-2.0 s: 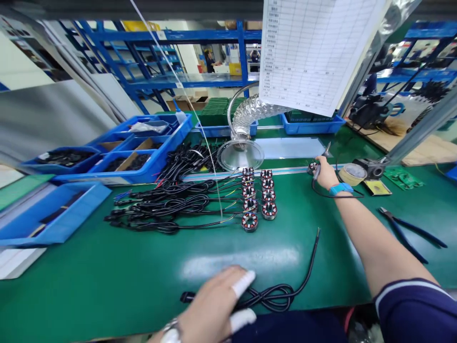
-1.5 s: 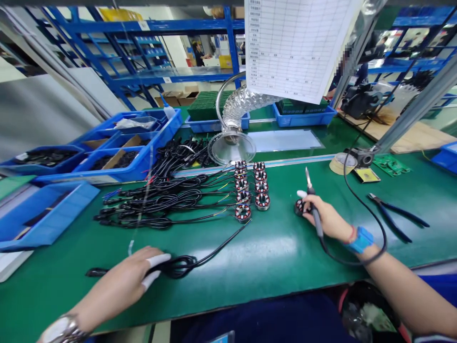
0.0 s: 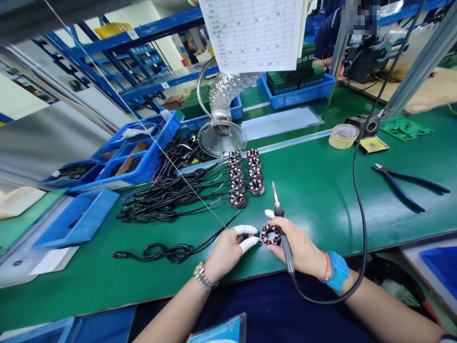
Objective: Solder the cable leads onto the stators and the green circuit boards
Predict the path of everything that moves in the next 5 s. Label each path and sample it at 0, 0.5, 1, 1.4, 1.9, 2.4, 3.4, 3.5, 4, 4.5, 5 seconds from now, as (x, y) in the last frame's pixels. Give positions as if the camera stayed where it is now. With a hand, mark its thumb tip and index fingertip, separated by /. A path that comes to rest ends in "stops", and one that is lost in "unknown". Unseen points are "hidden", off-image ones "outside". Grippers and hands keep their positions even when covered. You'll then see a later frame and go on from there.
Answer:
soldering iron: (283, 233) (280, 236) (281, 236) (281, 235) (282, 234) (278, 236) (279, 235) (282, 232) (264, 246) (314, 245) (288, 254)
thin silver solder wire: (146, 131) (146, 131) (146, 131) (146, 131) (146, 131) (146, 131) (146, 131) (146, 131) (193, 140) (130, 182) (120, 149)
left hand: (256, 238)/(256, 236) (240, 228)/(239, 231) (251, 235)/(251, 243) (250, 223)/(250, 232) (253, 223)/(252, 230) (257, 248)/(259, 250) (246, 238)/(252, 243) (229, 233)/(241, 228) (243, 241)/(244, 211) (180, 242)/(197, 235) (218, 248)/(234, 242)
right hand: (273, 246)/(269, 227) (273, 246)/(267, 228) (272, 246)/(267, 228) (272, 246)/(268, 227) (270, 246)/(267, 227) (266, 247)/(263, 229) (268, 247)/(265, 228) (268, 245)/(268, 225) (253, 244)/(247, 239) (293, 239)/(296, 230) (265, 252)/(263, 241)

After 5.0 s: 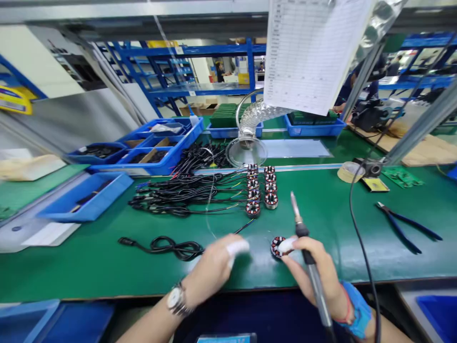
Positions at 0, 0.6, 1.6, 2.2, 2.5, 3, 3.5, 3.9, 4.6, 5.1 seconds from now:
soldering iron: (310, 262) (292, 252) (292, 253) (281, 250) (289, 245) (296, 247) (321, 231) (313, 217) (310, 216) (309, 215)
black coiled cable with connector: (177, 249) (186, 251) (182, 253) (176, 253) (178, 251) (176, 246) (184, 243) stops
left hand: (237, 249)/(251, 247) (245, 254)/(246, 251) (267, 251)/(265, 258) (257, 245)/(261, 250) (257, 242)/(259, 251) (255, 230)/(254, 234) (257, 234)/(259, 237) stops
right hand: (287, 259)/(289, 247) (273, 252)/(275, 237) (272, 249)/(273, 239) (269, 245)/(265, 238) (265, 242)/(271, 230) (283, 255)/(282, 236) (298, 227)/(291, 222) (295, 220)/(292, 219) (292, 219)/(288, 218) (291, 220)/(288, 218)

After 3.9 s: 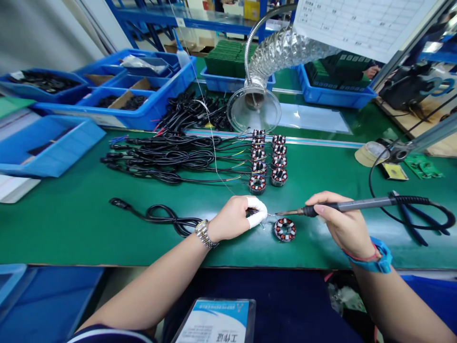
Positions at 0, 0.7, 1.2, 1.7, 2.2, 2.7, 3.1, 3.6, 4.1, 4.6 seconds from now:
soldering iron: (339, 207) (336, 205) (335, 204) (344, 204) (353, 216) (347, 228) (339, 233) (299, 232) (302, 227) (304, 227)
black coiled cable with connector: (175, 220) (175, 218) (174, 218) (175, 218) (175, 219) (176, 219) (175, 219) (166, 225) (165, 225) (163, 229)
left hand: (262, 216)/(265, 219) (262, 216)/(266, 218) (263, 216)/(265, 218) (262, 217)/(266, 220) (264, 216)/(267, 218) (263, 217)/(267, 219) (264, 217)/(267, 219) (260, 217)/(265, 221) (246, 222)/(245, 227) (269, 227)/(270, 227)
right hand: (315, 206)/(310, 205) (311, 206)/(306, 204) (310, 206)/(306, 203) (319, 203)/(315, 202) (325, 209)/(326, 195) (321, 216)/(322, 209) (305, 226)/(309, 215) (280, 228)/(278, 218) (281, 224)/(285, 206) (277, 226)/(286, 206)

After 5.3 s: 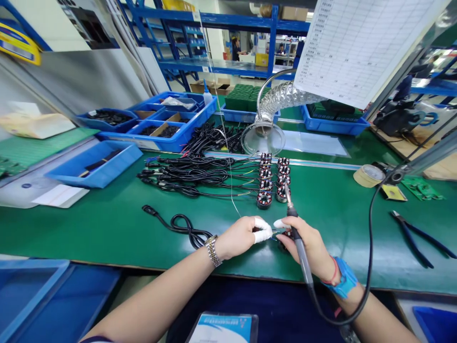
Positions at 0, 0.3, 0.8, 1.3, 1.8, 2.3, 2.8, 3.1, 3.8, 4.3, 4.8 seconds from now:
soldering iron: (298, 238) (294, 235) (291, 241) (326, 252) (337, 245) (332, 243) (331, 242) (331, 242) (341, 241) (327, 248) (290, 248)
right hand: (284, 236)/(282, 224) (280, 232)/(279, 220) (279, 238)/(275, 225) (303, 242)/(296, 229) (313, 242)/(304, 240) (309, 241)/(300, 239) (308, 240)/(299, 238) (308, 240)/(300, 238) (313, 236)/(308, 226) (303, 237)/(300, 234) (280, 243)/(271, 235)

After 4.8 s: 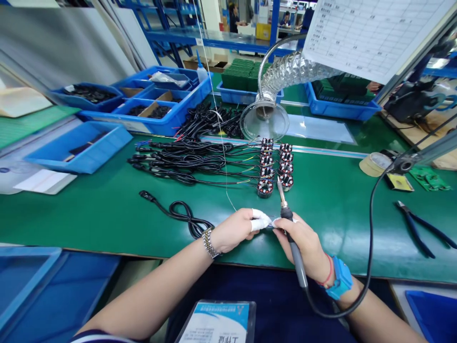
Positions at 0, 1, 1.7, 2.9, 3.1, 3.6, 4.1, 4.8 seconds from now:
soldering iron: (292, 239) (297, 238) (307, 232) (298, 235) (313, 242) (356, 249) (350, 248) (348, 244)
left hand: (273, 224)/(269, 229) (262, 219)/(263, 217) (278, 232)/(276, 237) (272, 229)/(272, 234) stops
right hand: (281, 234)/(272, 226) (282, 233)/(282, 219) (282, 234)/(289, 214) (284, 235)/(282, 212) (294, 240)/(293, 228) (326, 243)/(316, 241) (320, 242)/(310, 240) (318, 240)/(308, 237)

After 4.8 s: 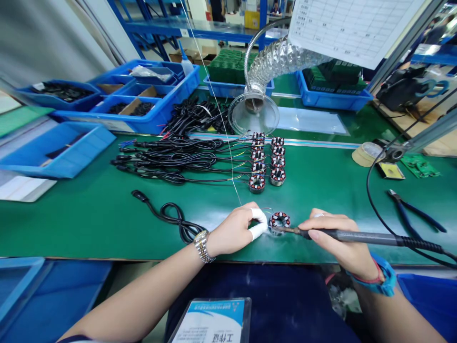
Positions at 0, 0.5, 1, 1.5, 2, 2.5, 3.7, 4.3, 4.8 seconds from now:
soldering iron: (337, 235) (346, 234) (349, 235) (409, 217) (401, 187) (426, 166) (405, 153) stops
ring-shaped stator with copper coils: (280, 223) (280, 223) (280, 223) (280, 223) (280, 223) (280, 223) (280, 223) (280, 222) (287, 233)
black coiled cable with connector: (181, 221) (181, 221) (181, 222) (183, 221) (201, 227) (201, 227) (201, 227) (190, 209) (164, 214)
thin silver solder wire: (224, 124) (224, 124) (224, 124) (224, 124) (201, 110) hidden (252, 87) hidden hidden
left hand: (264, 227)/(265, 231) (265, 228)/(265, 232) (265, 228)/(265, 233) (266, 229)/(264, 235) (227, 179)/(232, 173) (221, 63)/(212, 58) (207, 65)/(206, 69) (249, 232)/(253, 210) (247, 223)/(237, 234)
right hand: (309, 233)/(299, 230) (316, 231)/(306, 230) (319, 231)/(309, 228) (371, 203)/(367, 196) (383, 163)/(387, 159) (425, 159)/(420, 160) (320, 117)/(320, 117) (292, 235)/(283, 226) (284, 211)/(288, 235)

